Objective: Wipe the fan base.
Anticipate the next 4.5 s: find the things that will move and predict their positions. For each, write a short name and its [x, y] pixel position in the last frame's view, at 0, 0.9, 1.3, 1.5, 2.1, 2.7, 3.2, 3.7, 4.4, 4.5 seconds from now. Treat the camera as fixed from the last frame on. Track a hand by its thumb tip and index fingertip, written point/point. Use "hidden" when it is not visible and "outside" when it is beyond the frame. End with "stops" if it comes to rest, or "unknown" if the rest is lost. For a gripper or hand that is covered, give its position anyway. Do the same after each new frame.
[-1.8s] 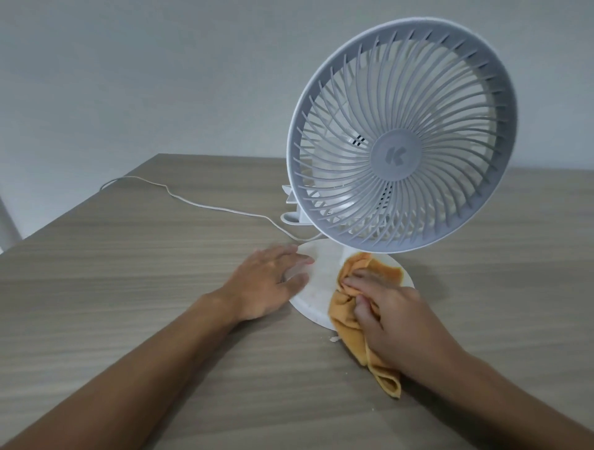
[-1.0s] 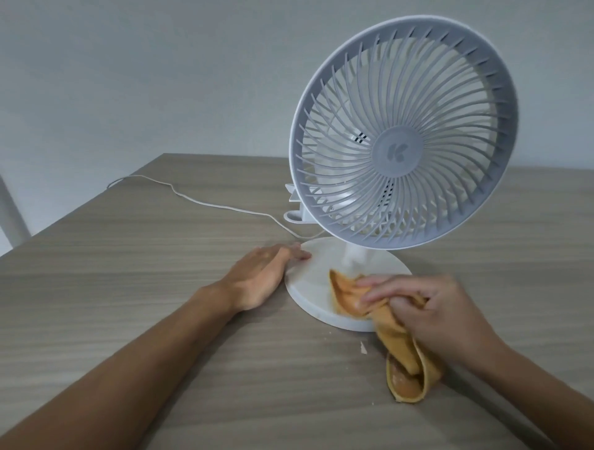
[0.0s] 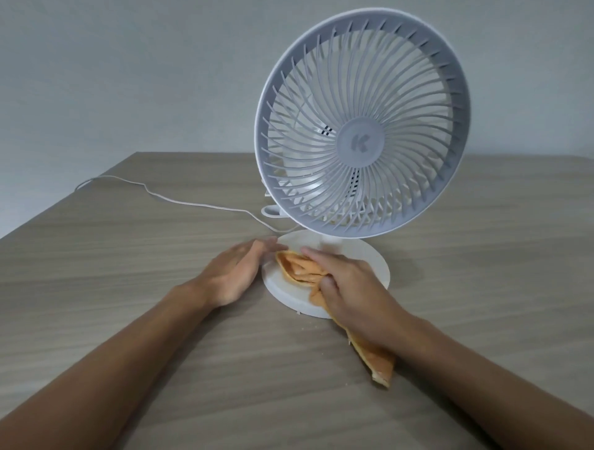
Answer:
orange cleaning cloth: [322, 297] [337, 302] [296, 262] [295, 264] [301, 299] [332, 310] [293, 266] [356, 311] [334, 314] [342, 333]
left hand: [266, 239]/[291, 244] [301, 271]/[295, 267] [303, 249]/[302, 232] [291, 251]/[302, 246] [305, 279]/[312, 256] [311, 267]/[301, 299] [298, 257]/[303, 236] [364, 305]/[375, 269] [279, 265]/[280, 245] [279, 264]/[280, 243]
right hand: [325, 275]/[298, 250] [383, 256]/[361, 268] [364, 295]/[358, 273] [371, 301]/[359, 273] [368, 303]/[360, 272] [371, 312]/[359, 271] [380, 307]/[364, 271] [382, 302]/[370, 273] [323, 310]/[299, 282] [347, 318]/[311, 307]

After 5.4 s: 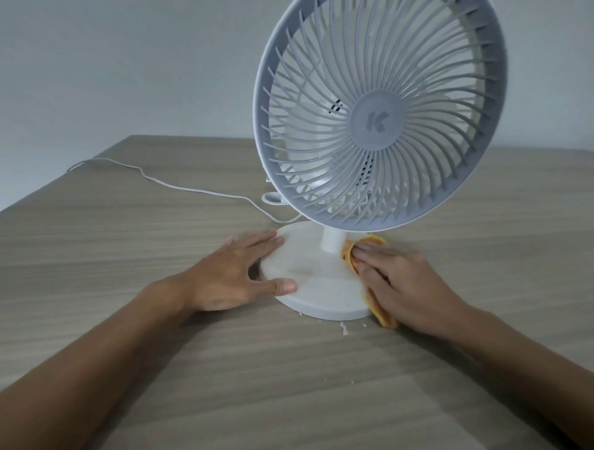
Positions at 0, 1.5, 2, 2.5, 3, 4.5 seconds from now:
orange cleaning cloth: [368, 288] [339, 321] [385, 310] [374, 318] [364, 313] [331, 283]
left hand: [293, 284]/[286, 234] [292, 285]/[285, 237] [291, 289]/[287, 238] [292, 288]/[285, 235] [353, 306]/[338, 228] [350, 295]/[363, 268]
right hand: [361, 267]/[348, 253] [317, 262]/[302, 251] [376, 262]/[353, 255] [364, 282]/[343, 251] [392, 261]/[361, 242] [376, 312]/[367, 257]

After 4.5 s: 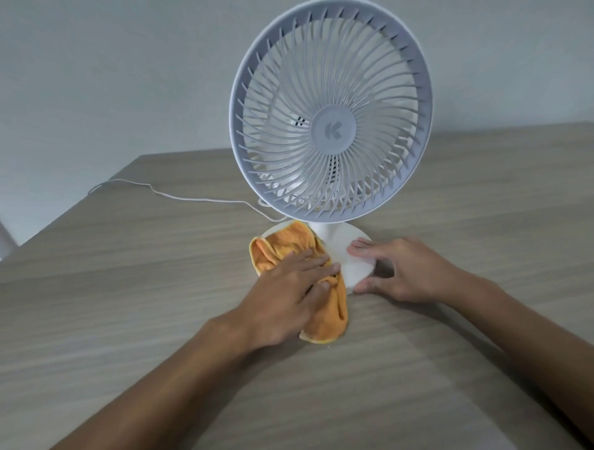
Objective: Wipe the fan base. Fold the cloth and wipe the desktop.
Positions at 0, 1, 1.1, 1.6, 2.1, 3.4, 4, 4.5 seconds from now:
orange cleaning cloth: [311, 269] [330, 313] [325, 316] [318, 268] [278, 215] [331, 359] [396, 418] outside
left hand: [326, 277]/[339, 255] [309, 294]/[306, 289] [299, 267]/[302, 268] [251, 136]/[262, 130] [159, 46]/[177, 44] [244, 317]/[243, 296] outside/[381, 424] outside
right hand: [354, 292]/[346, 245] [341, 278]/[332, 263] [324, 295]/[330, 275] [344, 193]/[362, 214] [377, 129]/[388, 133] [402, 306]/[401, 291] outside outside

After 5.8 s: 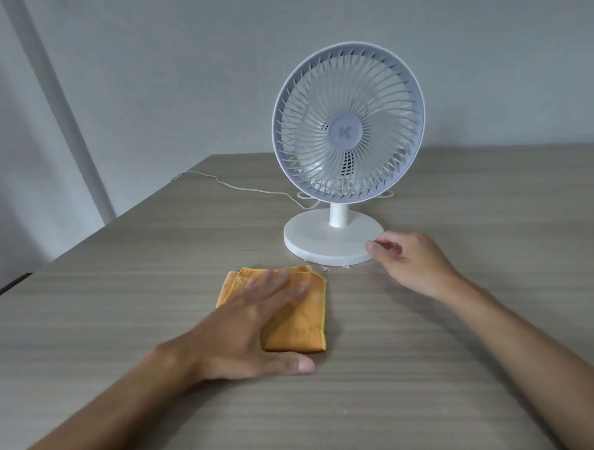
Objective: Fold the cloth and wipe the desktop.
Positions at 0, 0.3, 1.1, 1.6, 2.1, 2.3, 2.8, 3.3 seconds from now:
orange cleaning cloth: [283, 311] [267, 276] [278, 266] [296, 272] [342, 265] [349, 263] [363, 293] [358, 293]
left hand: [309, 361]/[309, 280] [253, 250]/[249, 272] [316, 257]/[307, 253] [340, 270]/[335, 272] [385, 271]/[378, 271] [388, 280]/[387, 271] [384, 283]/[378, 287] [401, 304]/[379, 266]
right hand: [370, 244]/[371, 252] [364, 237]/[364, 238] [367, 260]/[362, 240] [388, 249]/[367, 242] [391, 240]/[369, 239] [392, 239]/[371, 238] [387, 251]/[366, 243] [384, 249]/[367, 241]

